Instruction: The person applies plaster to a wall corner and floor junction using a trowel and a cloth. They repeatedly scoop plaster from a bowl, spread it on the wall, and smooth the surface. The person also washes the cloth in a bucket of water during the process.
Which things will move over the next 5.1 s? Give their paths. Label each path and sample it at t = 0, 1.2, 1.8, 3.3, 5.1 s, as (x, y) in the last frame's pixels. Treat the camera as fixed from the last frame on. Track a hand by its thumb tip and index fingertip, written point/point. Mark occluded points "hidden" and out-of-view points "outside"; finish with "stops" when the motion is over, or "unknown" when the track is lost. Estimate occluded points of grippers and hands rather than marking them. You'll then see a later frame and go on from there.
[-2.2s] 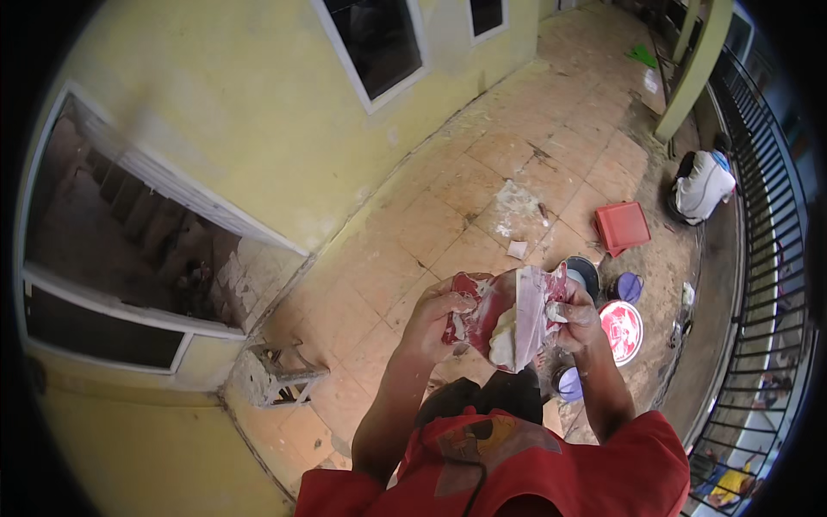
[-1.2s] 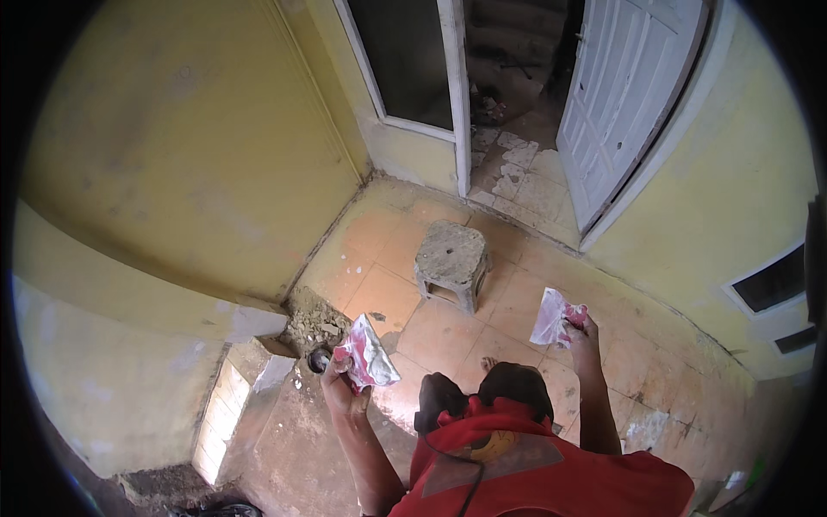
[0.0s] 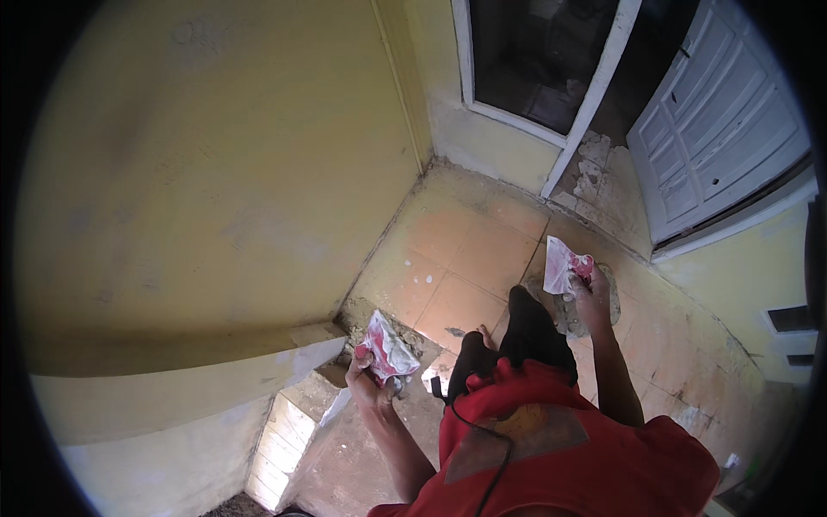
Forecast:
wide red plastic scraper loaded with plaster: (385, 350) (521, 165) (513, 194) (505, 192) (500, 193)
red plastic scraper with thinly smeared blade: (566, 268) (567, 195) (532, 216) stops
left hand: (367, 353)/(371, 333) (515, 155)/(520, 157) (512, 185)/(518, 189) (502, 184)/(509, 186) (495, 185)/(500, 185)
right hand: (574, 274)/(575, 263) (567, 197)/(566, 197) (533, 219)/(531, 220) (535, 222)/(533, 226) (534, 219)/(535, 218)

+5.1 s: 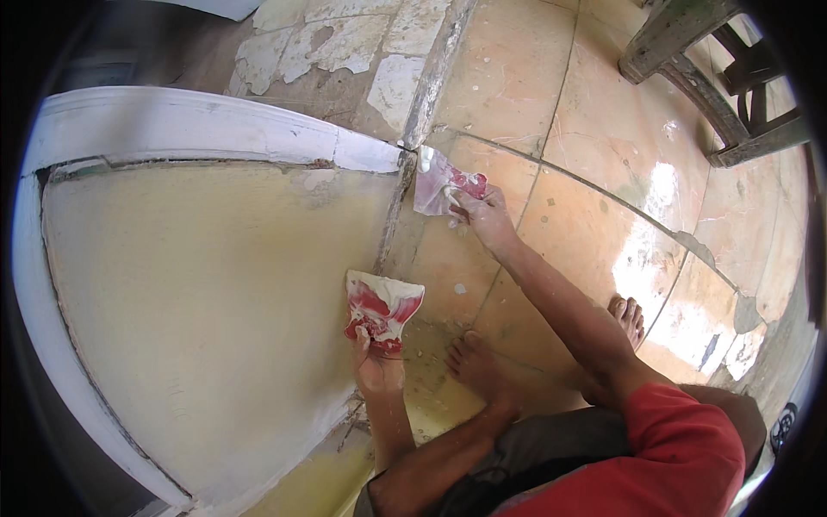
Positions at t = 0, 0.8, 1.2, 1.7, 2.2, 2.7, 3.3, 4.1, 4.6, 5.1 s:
wide red plastic scraper loaded with plaster: (381, 308) (358, 339) (364, 331) (370, 336) (369, 337) (370, 337) (357, 343) (369, 334) stops
red plastic scraper with thinly smeared blade: (443, 184) (404, 209) (405, 174) (426, 101) (426, 138) (436, 172) (423, 191) (437, 153) (430, 148) (429, 171)
left hand: (361, 331)/(357, 309) (346, 365)/(342, 340) (349, 360)/(345, 336) (351, 365)/(347, 339) (353, 366)/(349, 337) (355, 369)/(349, 337) (348, 375)/(342, 347) (353, 368)/(350, 338) stops
right hand: (453, 189)/(444, 188) (409, 212)/(411, 188) (420, 187)/(419, 187) (420, 91)/(415, 90) (427, 124)/(427, 129) (439, 180)/(433, 177) (412, 204)/(410, 200) (422, 173)/(430, 178) (418, 166)/(422, 172) (427, 188)/(424, 179)

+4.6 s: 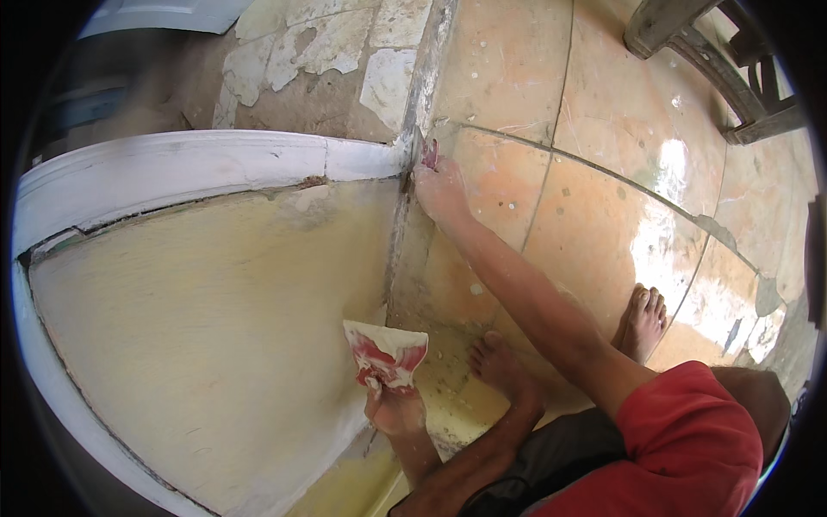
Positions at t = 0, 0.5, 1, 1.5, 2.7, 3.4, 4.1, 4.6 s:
wide red plastic scraper loaded with plaster: (385, 354) (383, 357) (380, 360) (378, 352) (437, 330) (427, 341) stops
red plastic scraper with thinly smeared blade: (425, 153) (427, 178) (384, 211) (392, 201) (472, 231) (418, 287) (419, 300) (423, 294)
left hand: (371, 387)/(369, 363) (373, 389)/(364, 359) (371, 389)/(365, 363) (368, 386)/(363, 361) (406, 341)/(405, 317) (398, 360)/(394, 326) stops
right hand: (415, 174)/(420, 179) (427, 196)/(423, 187) (392, 234)/(394, 202) (402, 225)/(393, 198) (495, 256)/(482, 243) (430, 157)/(431, 144) (425, 181)/(420, 159) (420, 183)/(414, 162)

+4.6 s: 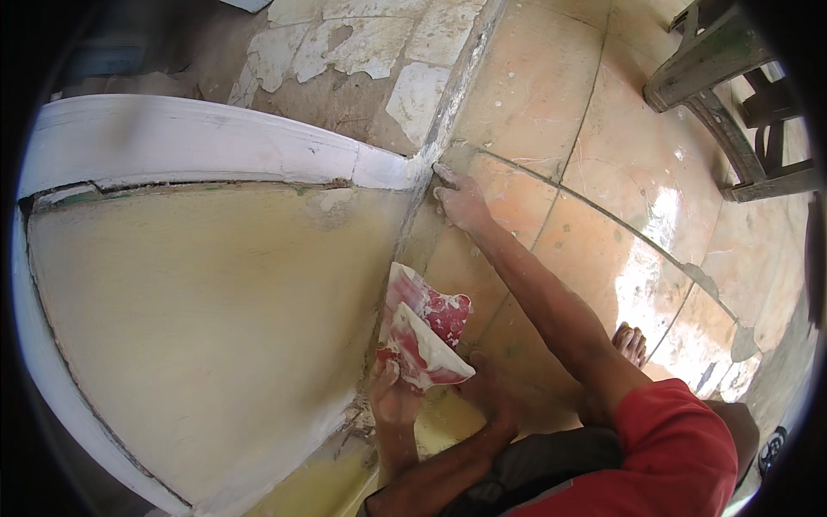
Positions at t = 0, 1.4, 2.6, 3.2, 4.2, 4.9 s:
wide red plastic scraper loaded with plaster: (423, 350) (427, 360) (439, 290) (451, 206) (393, 336) (396, 336)
red plastic scraper with thinly smeared blade: (428, 302) (431, 308) (502, 293) (502, 231) (435, 157) (456, 158)
left hand: (393, 368)/(396, 334) (396, 380)/(400, 339) (413, 293)/(416, 283) (446, 206)/(448, 204) (377, 360)/(371, 338) (380, 361)/(377, 336)
right hand: (438, 194)/(435, 172) (448, 209)/(443, 183) (528, 298)/(498, 283) (504, 224)/(500, 226) (423, 168)/(424, 172) (453, 163)/(455, 171)

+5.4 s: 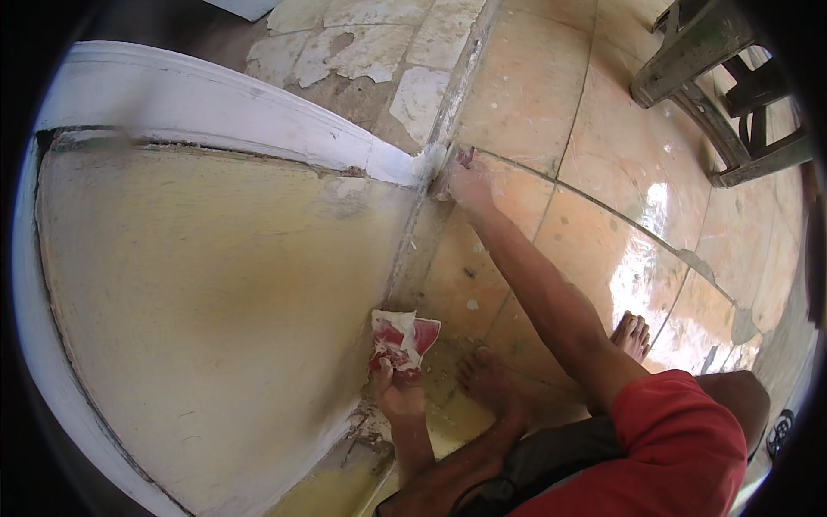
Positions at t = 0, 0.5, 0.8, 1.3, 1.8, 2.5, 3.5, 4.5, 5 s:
wide red plastic scraper loaded with plaster: (402, 340) (415, 339) (417, 339) (418, 340) (408, 343) (416, 341) (443, 331) (443, 303) (385, 276)
red plastic scraper with thinly smeared blade: (454, 168) (480, 172) (461, 174) (431, 180) (422, 234) (444, 180) (521, 307) (521, 282) (527, 242)
left hand: (387, 368)/(381, 344) (396, 359)/(393, 337) (400, 364)/(395, 339) (401, 365)/(398, 342) (396, 373)/(388, 344) (400, 370)/(393, 349) (401, 331)/(414, 306) (401, 302)/(409, 280) (350, 313)/(349, 285)
right hand: (453, 166)/(449, 174) (483, 168)/(475, 175) (460, 168)/(456, 178) (429, 204)/(431, 212) (432, 231)/(429, 235) (437, 202)/(431, 208) (525, 317)/(520, 303) (514, 306)/(507, 288) (538, 264)/(522, 242)

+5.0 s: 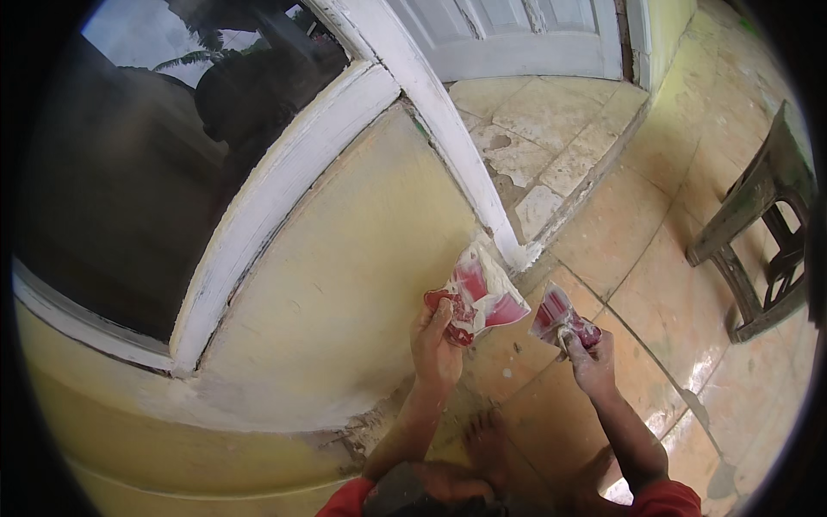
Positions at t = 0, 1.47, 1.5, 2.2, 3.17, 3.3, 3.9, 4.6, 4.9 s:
wide red plastic scraper loaded with plaster: (476, 295) (391, 385) (382, 389) (297, 416) (306, 421) (308, 421) (302, 442) (320, 459) (324, 460)
red plastic scraper with thinly smeared blade: (563, 321) (495, 321) (482, 326) (371, 381) (336, 415) (338, 414) (223, 369) (214, 393) (203, 384)
left hand: (444, 305)/(451, 290) (356, 377)/(364, 362) (347, 384)/(354, 368) (288, 438)/(287, 420) (322, 451)/(301, 433) (322, 452)/(305, 434) (312, 461)/(303, 446) (324, 481)/(319, 466) (326, 476)/(320, 462)
right hand: (565, 336)/(560, 320) (518, 329)/(502, 312) (504, 333)/(486, 317) (372, 376)/(370, 379) (323, 400)/(321, 398) (328, 395)/(323, 395) (237, 392)/(230, 370) (224, 405)/(200, 372) (222, 402)/(197, 376)

